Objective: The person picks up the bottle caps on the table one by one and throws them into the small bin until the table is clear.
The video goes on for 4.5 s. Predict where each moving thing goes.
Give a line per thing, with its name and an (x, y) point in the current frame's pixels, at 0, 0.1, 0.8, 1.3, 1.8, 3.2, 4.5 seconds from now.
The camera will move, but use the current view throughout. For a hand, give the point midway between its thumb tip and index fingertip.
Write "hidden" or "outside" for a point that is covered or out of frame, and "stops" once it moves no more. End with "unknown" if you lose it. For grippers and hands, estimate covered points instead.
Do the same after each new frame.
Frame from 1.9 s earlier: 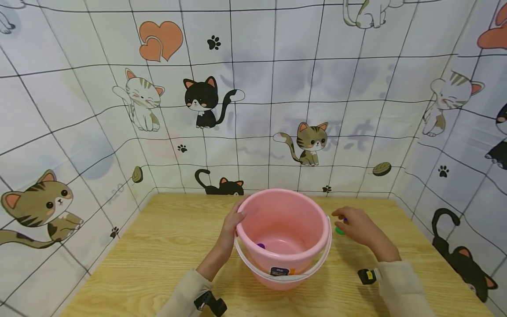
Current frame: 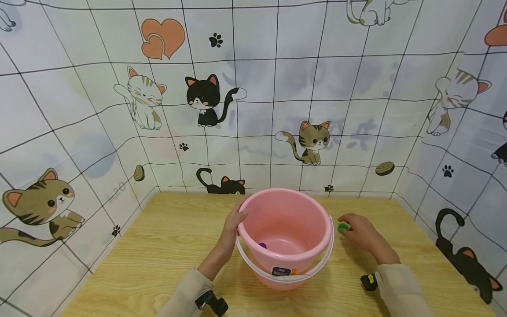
right hand: (343, 225) (343, 226) (344, 229) (343, 231) (341, 234) (334, 237) (337, 231)

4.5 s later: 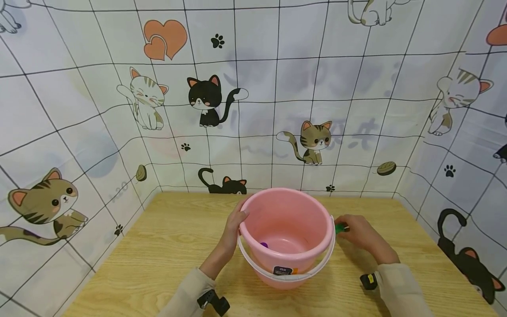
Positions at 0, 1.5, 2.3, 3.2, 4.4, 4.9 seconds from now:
green bottle cap: (340, 229) (341, 219) (341, 217) (340, 216) (333, 212) (329, 208)
right hand: (338, 231) (340, 221) (341, 220) (340, 219) (332, 215) (328, 210)

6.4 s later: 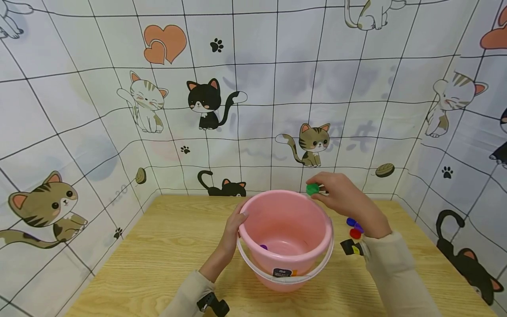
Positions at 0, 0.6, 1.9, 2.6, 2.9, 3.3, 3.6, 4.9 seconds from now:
green bottle cap: (313, 188) (304, 183) (293, 183) (291, 185) (293, 185) (291, 185) (292, 186) (285, 242)
right hand: (313, 192) (305, 187) (292, 186) (291, 189) stops

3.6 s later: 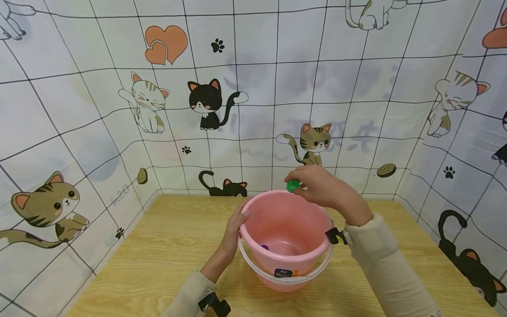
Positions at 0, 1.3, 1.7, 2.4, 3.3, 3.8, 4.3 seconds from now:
green bottle cap: (293, 186) (286, 242) hidden hidden hidden hidden hidden
right hand: (293, 189) (290, 189) (301, 191) (328, 201) (349, 225) (352, 226) (354, 228)

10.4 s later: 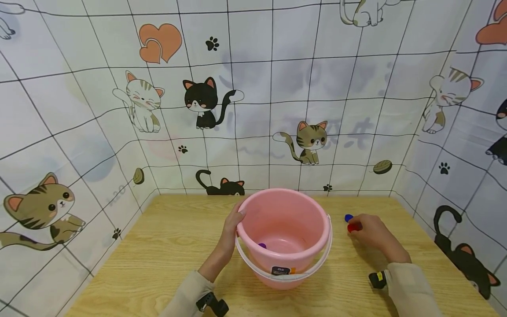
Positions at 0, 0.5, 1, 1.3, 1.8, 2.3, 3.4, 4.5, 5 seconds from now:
red bottle cap: (353, 227) (352, 226) (351, 220) (350, 217) (349, 217) (350, 215) (349, 213) (346, 210) (350, 209)
right hand: (354, 229) (355, 228) (352, 223) (351, 220) (350, 219) (351, 219) (349, 216) (347, 213) (350, 212)

